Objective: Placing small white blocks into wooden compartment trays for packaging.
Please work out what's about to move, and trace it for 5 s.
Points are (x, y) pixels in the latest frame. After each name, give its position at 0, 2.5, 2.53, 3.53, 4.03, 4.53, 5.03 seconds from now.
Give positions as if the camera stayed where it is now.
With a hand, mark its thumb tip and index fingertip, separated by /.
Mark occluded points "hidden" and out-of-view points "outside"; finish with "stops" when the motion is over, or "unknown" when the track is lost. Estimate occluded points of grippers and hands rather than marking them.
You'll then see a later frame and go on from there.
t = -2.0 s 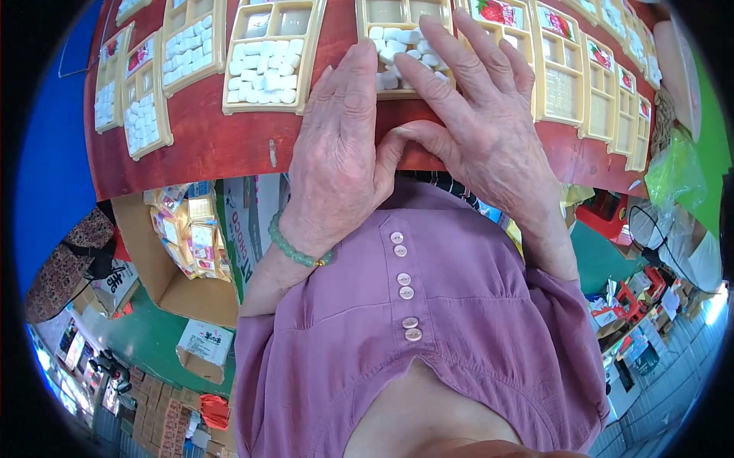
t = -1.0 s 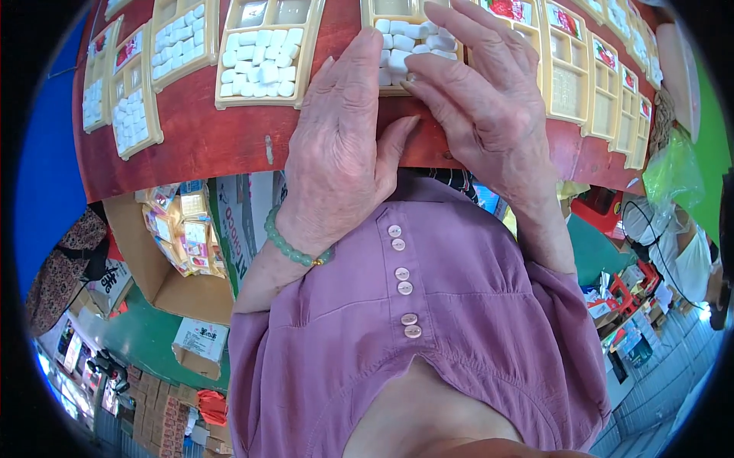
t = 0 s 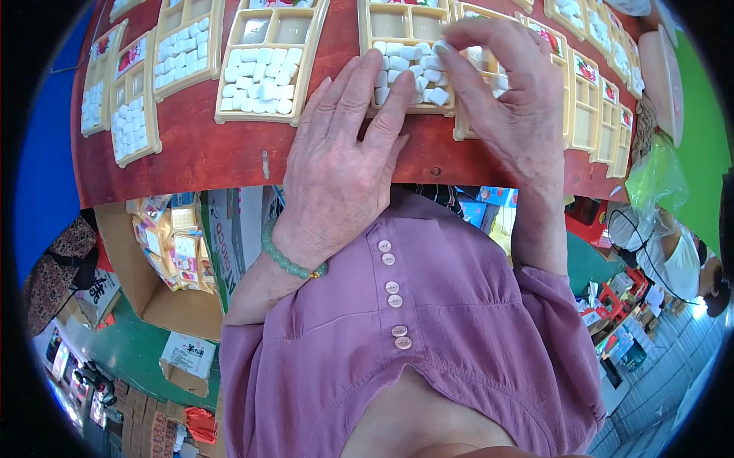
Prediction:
small white block: (440, 47) (458, 96) (457, 95) (432, 96) (432, 101) hidden hidden
right hand: (450, 53)/(451, 39) (457, 110)/(455, 91) (457, 107)/(458, 88) (442, 110)/(440, 96) (448, 115)/(442, 95) (402, 164)/(436, 63) (409, 181)/(436, 63)

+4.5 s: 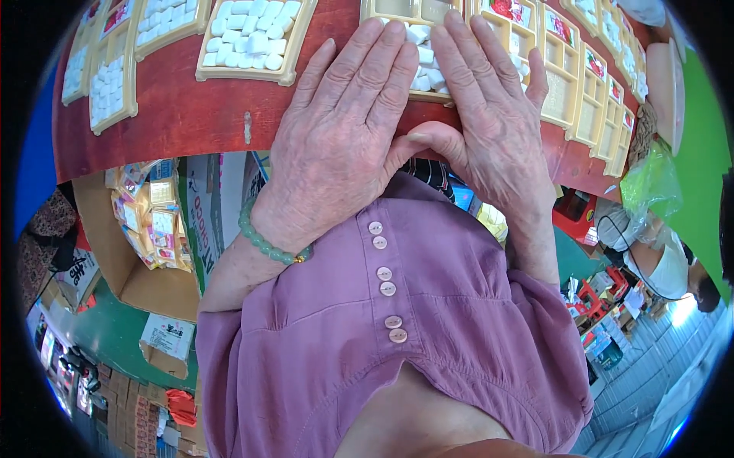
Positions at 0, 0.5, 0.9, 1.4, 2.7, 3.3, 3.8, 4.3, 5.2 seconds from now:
left hand: (416, 139)/(419, 44) (406, 140)/(430, 36) (406, 145)/(439, 37) (403, 143)/(417, 37) (400, 144)/(395, 40) (389, 135)/(387, 50) (404, 144)/(406, 45) (404, 146)/(398, 49) (410, 149)/(404, 47)
right hand: (400, 136)/(446, 35) (405, 156)/(447, 35) (403, 152)/(446, 36) (398, 171)/(434, 46) (395, 194)/(415, 54) (382, 160)/(406, 69) (386, 171)/(418, 54) (379, 173)/(407, 50) (434, 193)/(530, 75)

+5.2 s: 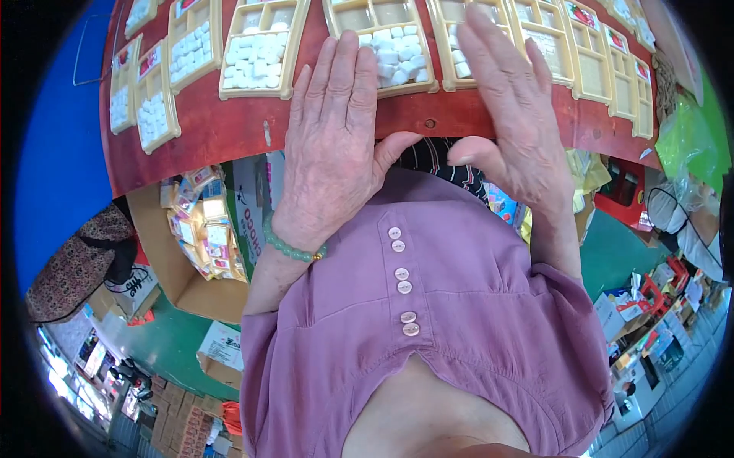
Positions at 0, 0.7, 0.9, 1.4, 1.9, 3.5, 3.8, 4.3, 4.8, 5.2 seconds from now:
handful of small white blocks: hidden hidden hidden hidden hidden hidden (569, 30) (517, 22) (531, 19) (521, 22)
left hand: (416, 134)/(377, 43) (433, 130)/(397, 28) (427, 125)/(393, 27) unknown
right hand: (430, 165)/(478, 28) (460, 184)/(485, 61) (410, 160)/(418, 58) (401, 156)/(406, 69) outside unknown

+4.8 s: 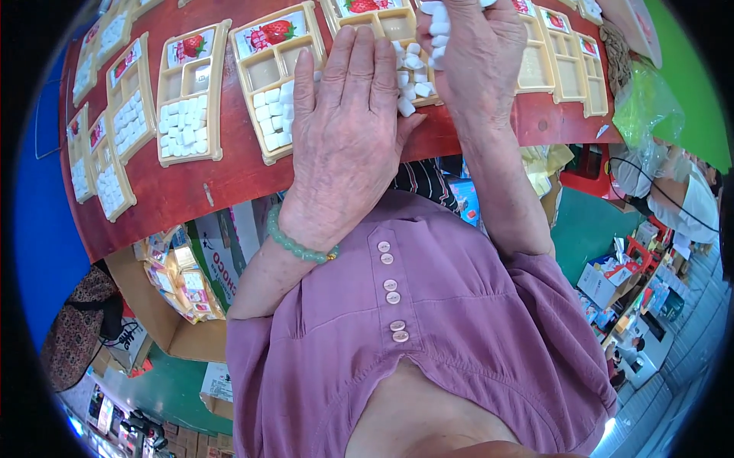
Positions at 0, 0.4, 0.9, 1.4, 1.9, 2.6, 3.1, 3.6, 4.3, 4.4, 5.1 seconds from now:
handful of small white blocks: (439, 25) (425, 33) (482, 35) (485, 38) (469, 47) (470, 55) stops
left hand: (413, 115)/(384, 44) (392, 97)/(380, 36) (397, 100)/(392, 33) (390, 105)/(386, 40) (388, 107)/(375, 42) (389, 108)/(378, 40) (377, 118)/(364, 46) (380, 137)/(353, 64) (378, 139)/(351, 68) (378, 137)/(352, 67) (373, 140)/(353, 74)
right hand: outside outside outside/(469, 3) (461, 12)/(462, 9) (467, 32)/(474, 21) (472, 56)/(474, 33) (438, 79)/(430, 37) (385, 178)/(385, 65) (381, 191)/(381, 73) (381, 189)/(382, 77) (374, 185)/(382, 90)

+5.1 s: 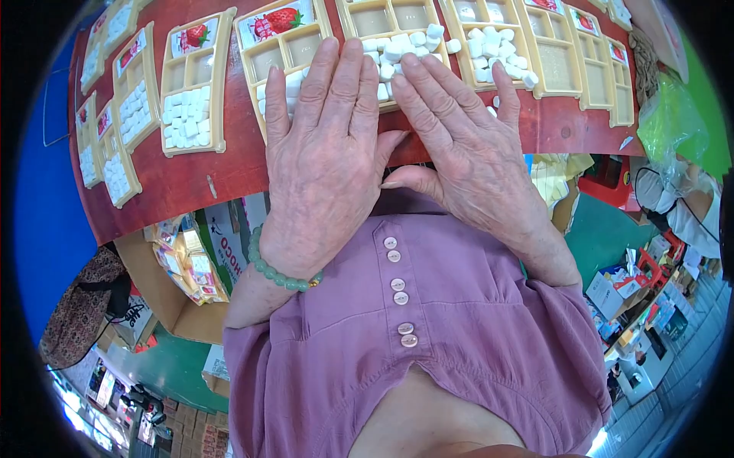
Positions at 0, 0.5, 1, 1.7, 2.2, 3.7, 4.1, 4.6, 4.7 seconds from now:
left hand: (385, 137)/(365, 66) (397, 133)/(403, 48) (401, 133)/(404, 56) (410, 151)/(417, 79) (409, 157)/(413, 79) (439, 167)/(416, 53) (435, 157)/(426, 54) (448, 142)/(473, 88) (449, 136)/(477, 96)
right hand: (383, 184)/(396, 84) (393, 182)/(407, 91) (449, 50)/(432, 16) (460, 40)/(470, 37) (488, 92)/(465, 63) (476, 59)/(472, 34) (493, 58)/(500, 49) (542, 65)/(551, 63) (542, 62)/(550, 60)

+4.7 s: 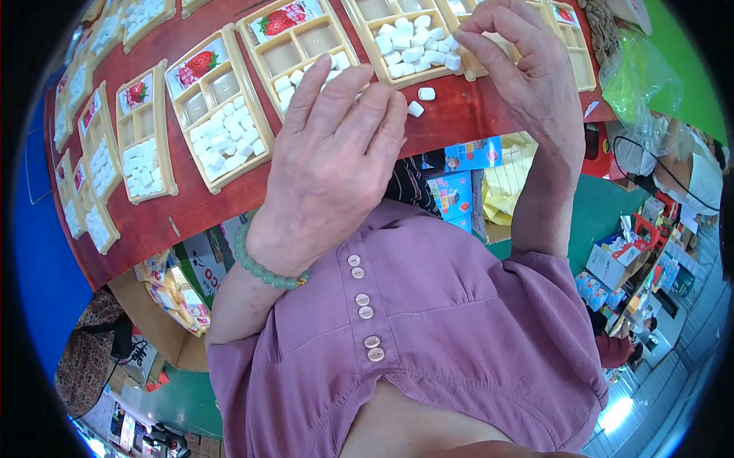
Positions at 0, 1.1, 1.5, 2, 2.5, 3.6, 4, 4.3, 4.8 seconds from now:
small white block: (427, 94) hidden hidden (447, 73) hidden hidden hidden hidden hidden
left hand: (383, 141)/(399, 94) (406, 130)/(411, 108) (417, 127)/(415, 117) (419, 85)/(434, 67) (379, 22)/(379, 7) (377, 37)/(390, 19) (365, 47)/(384, 33) (360, 53)/(398, 2) (378, 53)/(395, 16)
right hand: (466, 41)/(475, 36) (467, 86)/(469, 70) (469, 91)/(471, 75) (451, 86)/(442, 59) (430, 22)/(426, 15) (413, 30)/(407, 20) (413, 36)/(408, 27) (412, 34)/(409, 26) (416, 71)/(415, 42)

